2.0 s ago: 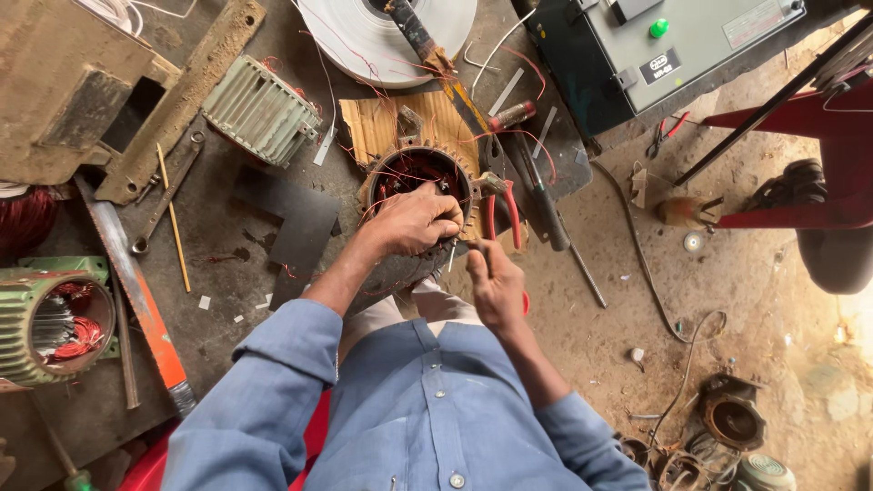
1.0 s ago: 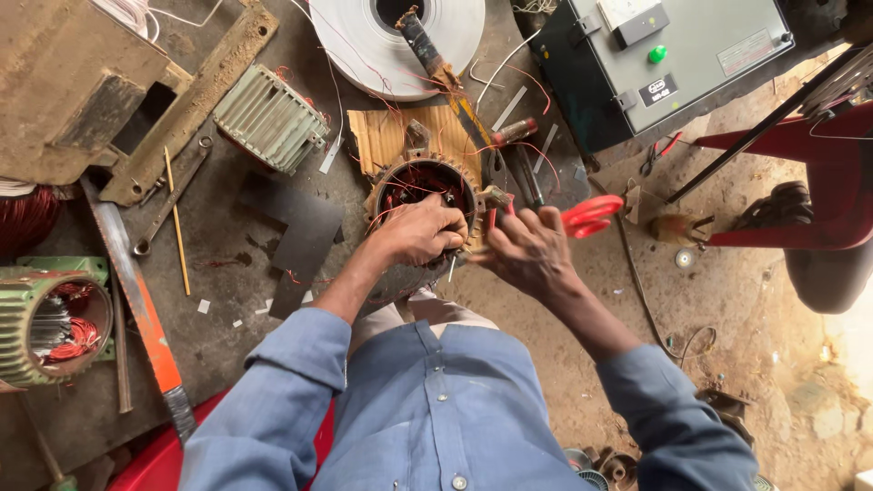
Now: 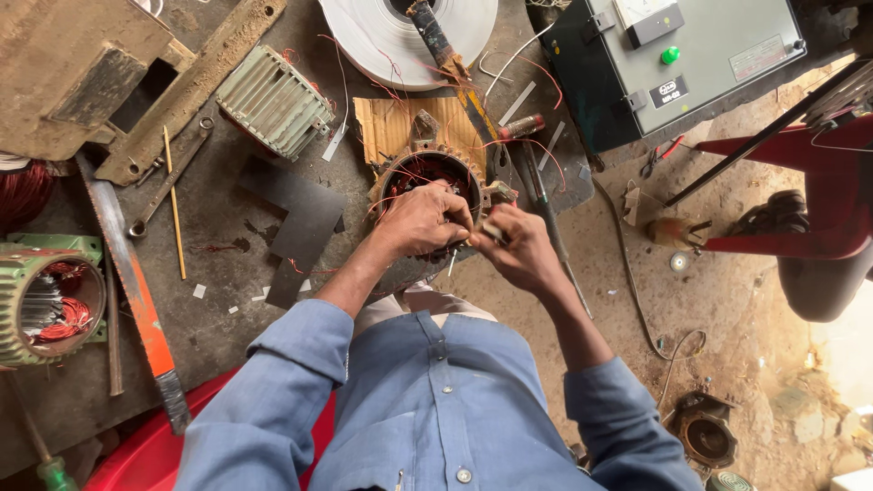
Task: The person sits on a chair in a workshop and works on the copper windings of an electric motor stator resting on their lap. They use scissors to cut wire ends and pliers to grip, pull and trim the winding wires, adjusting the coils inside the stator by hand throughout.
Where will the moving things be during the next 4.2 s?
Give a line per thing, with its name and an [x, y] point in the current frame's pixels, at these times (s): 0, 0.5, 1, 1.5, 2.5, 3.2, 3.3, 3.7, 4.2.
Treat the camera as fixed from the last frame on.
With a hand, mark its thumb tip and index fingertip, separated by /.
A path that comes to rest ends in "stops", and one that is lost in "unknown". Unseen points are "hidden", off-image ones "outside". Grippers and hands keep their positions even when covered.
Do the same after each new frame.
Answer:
red-handled scissors: [516, 248] [524, 264] [541, 238] [568, 204] [554, 181] [486, 294] [471, 290] [500, 305] [505, 268]
right hand: [472, 239]/[487, 238] [505, 231]/[505, 230] [496, 236]/[500, 237] [492, 271]/[515, 219] [489, 260]/[516, 223] [477, 275]/[484, 236] [464, 262]/[464, 230] [499, 265]/[492, 256] [461, 236]/[469, 237]

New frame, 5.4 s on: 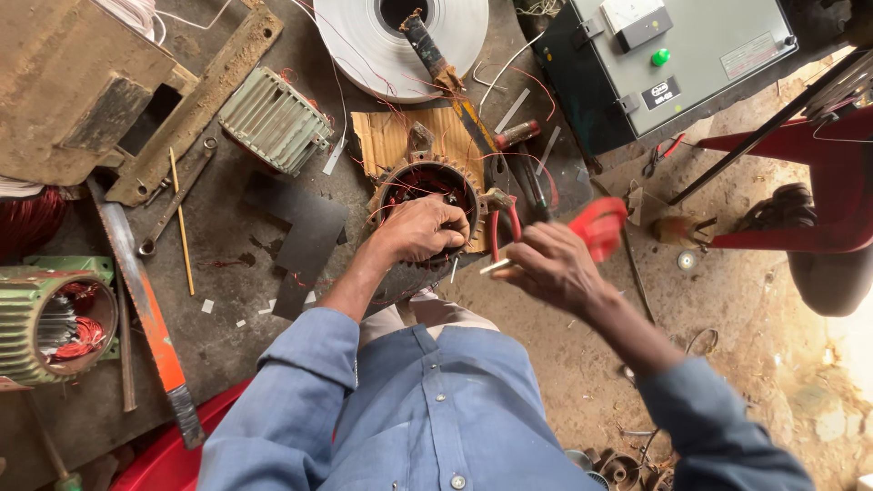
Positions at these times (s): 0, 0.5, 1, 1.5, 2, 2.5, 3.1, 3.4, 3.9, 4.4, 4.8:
red-handled scissors: [559, 244] [469, 307] [489, 297] [512, 261] [511, 268] [523, 257] [527, 247] [537, 243] [541, 229] [551, 220] [552, 211]
right hand: [493, 277]/[510, 257] [465, 272]/[464, 250] [477, 265]/[482, 243] [458, 253]/[477, 245] [477, 251]/[482, 251] [480, 246]/[483, 236] [485, 221]/[495, 221] [489, 237]/[517, 235] [465, 246]/[500, 234] [475, 257]/[509, 232] [482, 242]/[509, 228]

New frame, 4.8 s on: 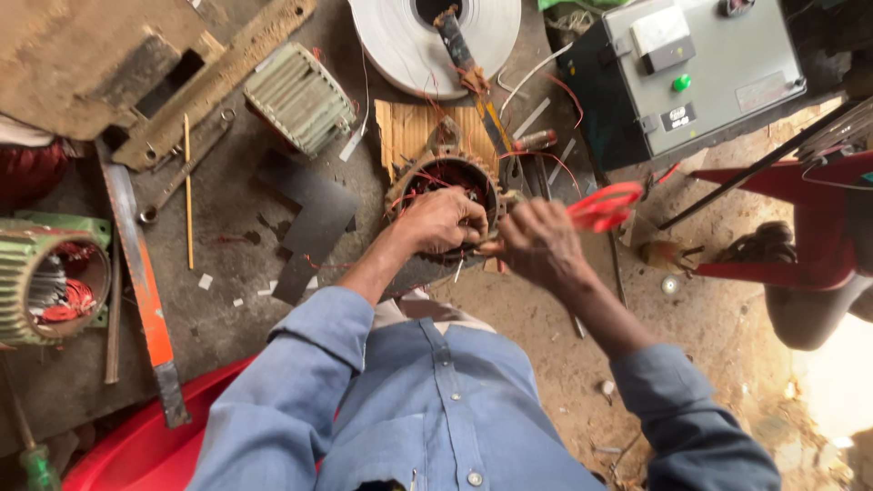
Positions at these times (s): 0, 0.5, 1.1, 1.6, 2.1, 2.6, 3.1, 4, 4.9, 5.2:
red-handled scissors: [562, 221] [506, 281] [486, 303] [519, 279] [527, 265] [504, 271] [497, 293] [565, 242] [501, 305] [515, 304]
left hand: [474, 242]/[480, 234] [472, 238]/[477, 232] [464, 241]/[470, 234] [463, 242]/[468, 233] [465, 243]/[467, 233] [454, 243]/[464, 235] [456, 246]/[465, 237] [460, 247]/[467, 236] [462, 246]/[468, 235] [454, 246]/[460, 237]
right hand: [489, 244]/[518, 234] [482, 263]/[477, 234] [483, 262]/[483, 237] [467, 254]/[484, 248] [476, 247]/[496, 251] [474, 245]/[476, 251] [486, 255]/[484, 264] [475, 267]/[517, 248] [476, 277]/[483, 239] [495, 276]/[492, 260]

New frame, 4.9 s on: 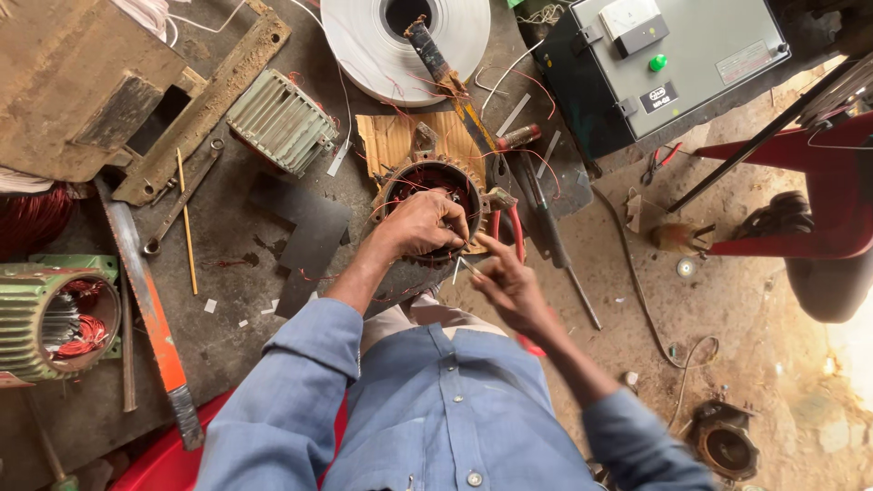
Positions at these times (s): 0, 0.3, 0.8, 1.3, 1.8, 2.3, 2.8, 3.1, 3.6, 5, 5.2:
red-handled scissors: [502, 303] [516, 301] [505, 316] [537, 266] [566, 276] [511, 301] [540, 288] [523, 300] [506, 261] [493, 312] [476, 297]
left hand: [458, 247]/[463, 236] [450, 248]/[456, 239] [447, 249]/[453, 239] [449, 247]/[456, 235] [447, 250]/[451, 241] [453, 233]/[452, 223] [427, 207]/[433, 196] [449, 228]/[451, 221] [450, 249]/[460, 230] [464, 237]/[473, 230] [462, 236]/[472, 227]
right hand: [475, 277]/[478, 238] [494, 275]/[489, 258] [506, 273]/[505, 261] [474, 263]/[497, 243] [518, 254]/[531, 250] [536, 276]/[511, 270] [553, 261]/[540, 257] [532, 273]/[522, 265] [486, 245]/[489, 225] [487, 283]/[498, 250] [472, 258]/[478, 228]

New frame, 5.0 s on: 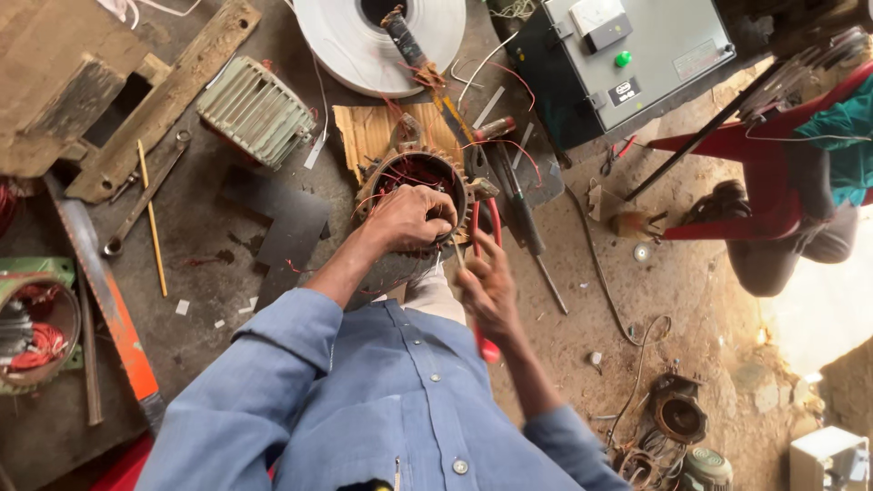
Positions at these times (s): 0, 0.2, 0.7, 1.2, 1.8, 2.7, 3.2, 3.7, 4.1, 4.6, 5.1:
red-handled scissors: [473, 300] [456, 286] [449, 288] [466, 298] [514, 255] [520, 204] [505, 243] [487, 274] [494, 282] [487, 295] [510, 247]
right hand: [467, 272]/[477, 240] [451, 249]/[456, 219] [456, 245]/[458, 219] [476, 253]/[474, 235] [463, 244]/[483, 244] [453, 246]/[481, 219] [461, 253]/[449, 228] [459, 269]/[462, 242] [470, 270]/[472, 245] [479, 259]/[483, 243] [455, 246]/[476, 236]

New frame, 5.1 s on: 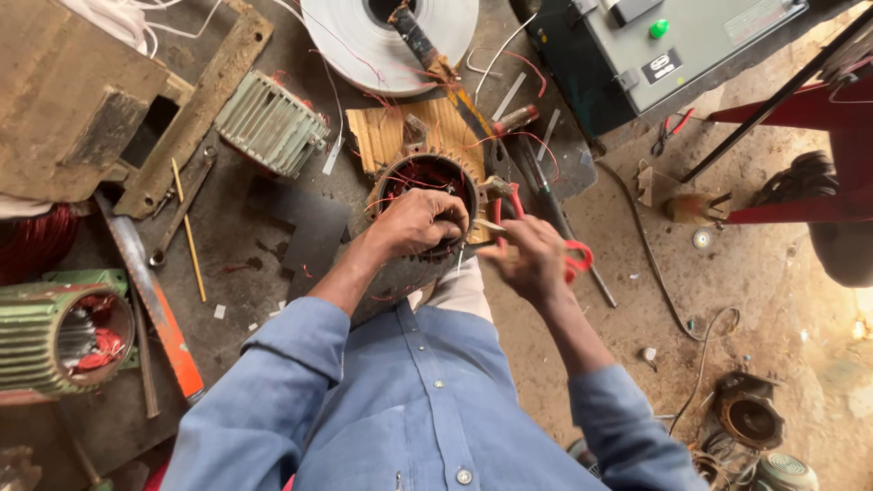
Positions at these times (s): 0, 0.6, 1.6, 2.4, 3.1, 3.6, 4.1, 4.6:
red-handled scissors: [535, 245] [550, 188] [508, 260] [524, 249] [515, 297] [527, 220] [532, 196] [538, 194]
right hand: [476, 245]/[498, 234] [480, 250]/[511, 228] [477, 243]/[481, 246] [479, 234]/[486, 233] [498, 250]/[490, 232] [459, 249]/[490, 232] [465, 253]/[493, 224] [462, 262]/[498, 231]

